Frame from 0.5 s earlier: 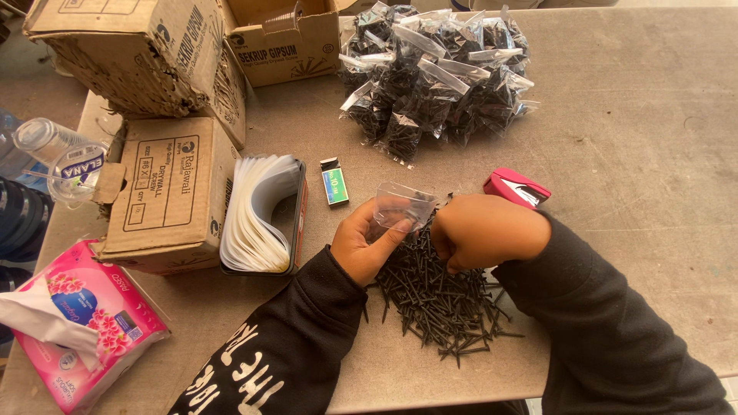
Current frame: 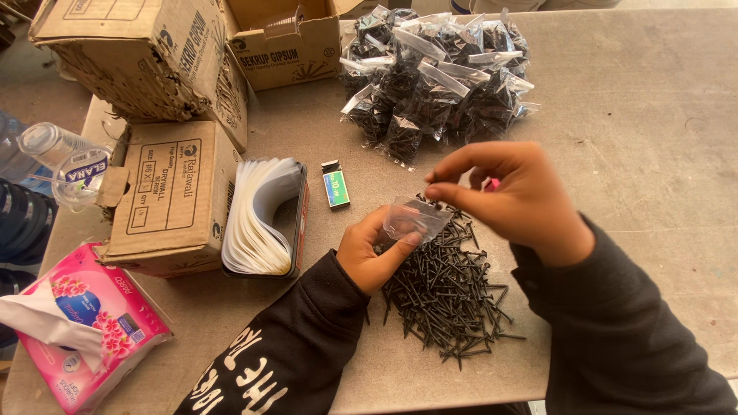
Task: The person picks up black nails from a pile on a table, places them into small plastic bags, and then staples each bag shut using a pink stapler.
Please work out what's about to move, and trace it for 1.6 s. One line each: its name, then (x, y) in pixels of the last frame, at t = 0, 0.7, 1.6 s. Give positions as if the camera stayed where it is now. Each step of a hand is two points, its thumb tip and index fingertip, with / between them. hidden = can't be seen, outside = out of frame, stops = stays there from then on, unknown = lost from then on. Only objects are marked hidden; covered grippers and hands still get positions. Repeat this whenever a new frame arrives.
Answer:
small clear plastic bag: (416, 221) (411, 236) (399, 216)
left hand: (419, 235)/(416, 216) (422, 249)/(422, 221) (410, 230)/(403, 200)
right hand: (426, 196)/(426, 180) (459, 223)/(396, 223) (442, 266)/(446, 259)

